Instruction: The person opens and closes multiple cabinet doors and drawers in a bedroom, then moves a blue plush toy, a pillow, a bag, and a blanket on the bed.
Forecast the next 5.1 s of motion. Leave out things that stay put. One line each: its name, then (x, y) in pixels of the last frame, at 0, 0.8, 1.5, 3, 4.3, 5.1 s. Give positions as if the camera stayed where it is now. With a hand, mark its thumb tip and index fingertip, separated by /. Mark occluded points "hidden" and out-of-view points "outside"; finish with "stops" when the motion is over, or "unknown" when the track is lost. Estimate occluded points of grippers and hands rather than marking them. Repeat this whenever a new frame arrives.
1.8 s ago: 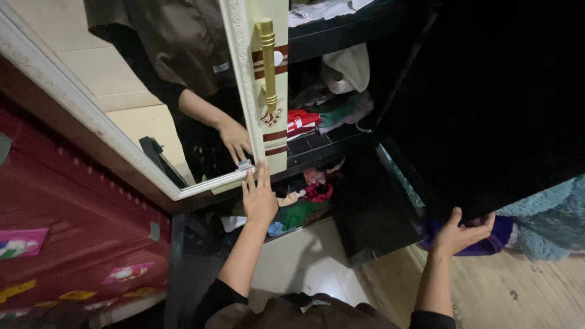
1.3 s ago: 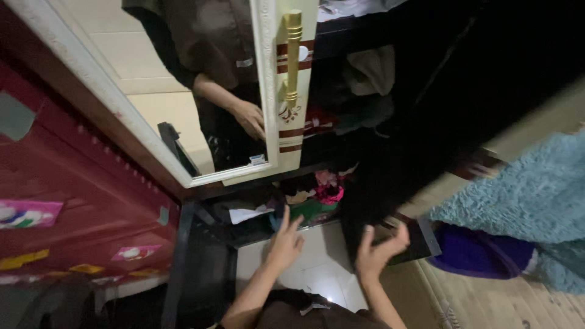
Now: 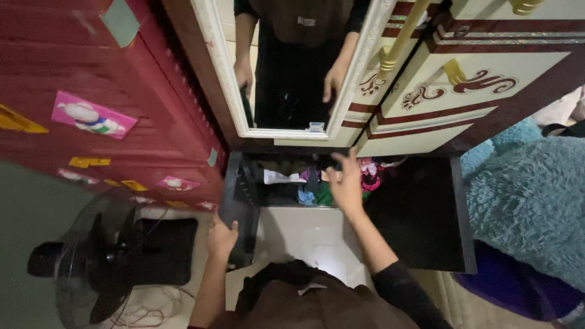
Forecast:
small cream wardrobe door with black back: (238, 210) (287, 191) (303, 166) (330, 196) stops
small cream wardrobe door with black back: (420, 215) (420, 215) (420, 215) (475, 227) (417, 185) (403, 195)
left hand: (236, 222)/(214, 209) (305, 201)/(298, 189) (316, 188)/(311, 168) (430, 261)/(429, 245) (392, 212)/(384, 187) (337, 256)/(317, 235)
right hand: (327, 173)/(332, 159) (304, 201)/(298, 200) (314, 164)/(305, 166) (464, 244)/(486, 243) (375, 178)/(374, 182) (324, 235)/(315, 241)

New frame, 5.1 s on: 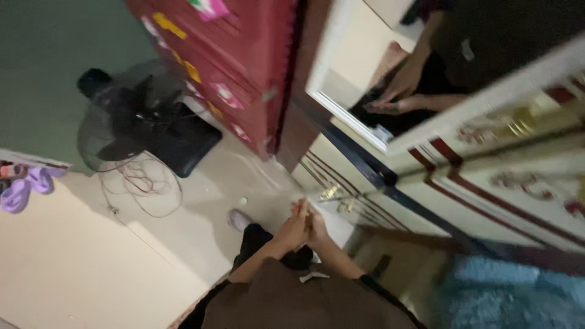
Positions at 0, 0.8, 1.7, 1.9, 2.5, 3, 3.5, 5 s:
red cabinet door with bear and yellow corner: (218, 18) (218, 18) (218, 18) (218, 18) (218, 18) (218, 18) (230, 27) (248, 115)
left hand: (308, 228)/(302, 200) (242, 187)/(235, 165) outside outside (59, 46)/(61, 40) (13, 62)/outside (102, 82)/(99, 66) (149, 136)/(176, 129)
right hand: (308, 204)/(297, 205) (240, 168)/(237, 167) (158, 44)/(169, 9) (156, 33)/(168, 0) (70, 66)/(73, 35) (112, 32)/(100, 7) (153, 27)/(157, 16) (166, 168)/(184, 153)

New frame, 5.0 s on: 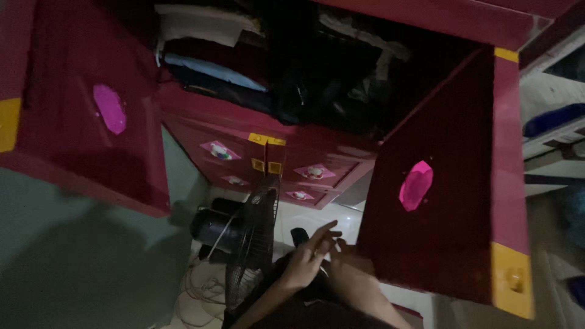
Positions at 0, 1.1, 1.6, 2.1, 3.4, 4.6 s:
red cabinet door with bear and yellow corner: (434, 183) outside stops
left hand: (327, 240)/(334, 223) (314, 189)/(312, 173) (287, 60)/(263, 17) outside outside outside
right hand: (334, 262)/(336, 241) (328, 200)/(316, 159) (293, 81)/(291, 9) outside (297, 4)/outside (314, 67)/outside

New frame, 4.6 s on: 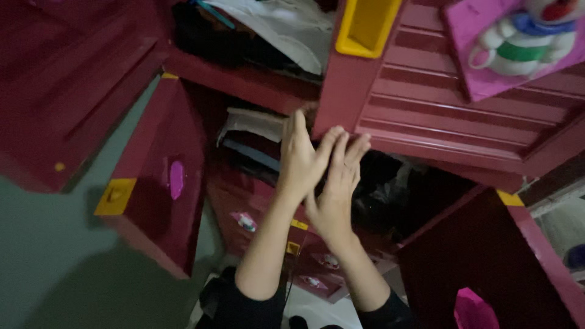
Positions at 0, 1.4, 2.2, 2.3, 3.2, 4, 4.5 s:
large red louvered door with bear: (452, 73) (560, 195) (505, 187) stops
small red cabinet door with bear: (243, 221) (243, 221) (243, 221) (243, 221) (243, 221) (243, 221) (204, 199)
black electric fan: outside outside outside outside (205, 283) (190, 310) (184, 315)
left hand: (341, 125)/(314, 105) outside/(434, 315) outside/(313, 323) outside/(306, 322) (237, 291)/(240, 268) (253, 260)/(257, 256) (248, 225)/(246, 223)
right hand: (306, 172)/(351, 134) (425, 281)/(409, 260) (316, 297)/(309, 282) (307, 296)/(300, 286) (255, 266)/(255, 253) outside/(239, 314) (267, 316)/(240, 324)

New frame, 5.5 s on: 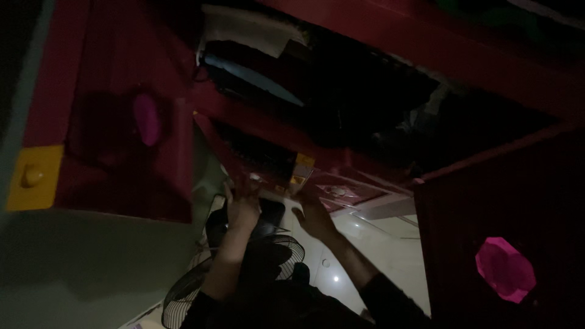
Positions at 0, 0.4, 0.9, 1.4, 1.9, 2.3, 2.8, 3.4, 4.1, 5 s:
small red cabinet door with bear: (224, 155) (223, 156) (223, 156) (222, 202) stops
small red cabinet door with bear: (342, 191) (350, 186) (353, 190) (358, 219) (378, 254) (381, 277) outside stops
left hand: (254, 199)/(254, 185) (256, 206)/(253, 206) (256, 194)/(254, 187) (288, 224)/(291, 216) (320, 262)/(322, 241) (318, 263)/(323, 247) (313, 266)/(314, 246) (279, 250)/(288, 231) outside outside
right hand: (292, 208)/(292, 194) (303, 176)/(301, 161) (294, 200)/(287, 181) (293, 238)/(292, 229) (317, 264)/(319, 258) (319, 273)/(319, 265) (314, 269)/(313, 257) (309, 261)/(312, 244) (297, 220)/(291, 209) (302, 86)/(269, 24)

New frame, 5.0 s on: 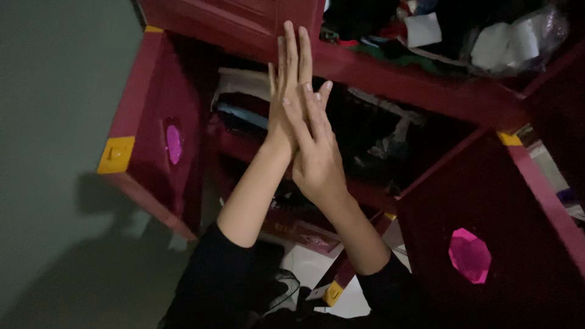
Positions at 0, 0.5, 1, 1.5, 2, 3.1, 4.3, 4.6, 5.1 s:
red cabinet door with bear and yellow corner: (162, 142) (162, 142) (162, 142) (162, 142) (162, 142) (162, 142) (162, 142) (162, 142) (214, 135)
large red louvered door with bear: (233, 18) (213, 11) (232, 9) stops
large red louvered door with bear: (562, 110) (562, 110) (562, 110) outside outside (462, 74) (452, 78) (464, 81) (468, 74)
left hand: (335, 82)/(302, 37) (341, 73)/(291, 24) (336, 112)/(317, 62) (363, 194)/(368, 167) (419, 257)/(438, 228) (349, 114)/(314, 66) (320, 115)/(298, 70) (145, 185)/(87, 175) (246, 192)/(220, 161)
right hand: (302, 136)/(286, 100) (302, 141)/(290, 103) (399, 192)/(447, 181) (498, 256)/(544, 249) (512, 265)/(546, 241) (313, 77)/(336, 41) (314, 56)/(344, 9) (312, 81)/(338, 37) (269, 191)/(287, 157)

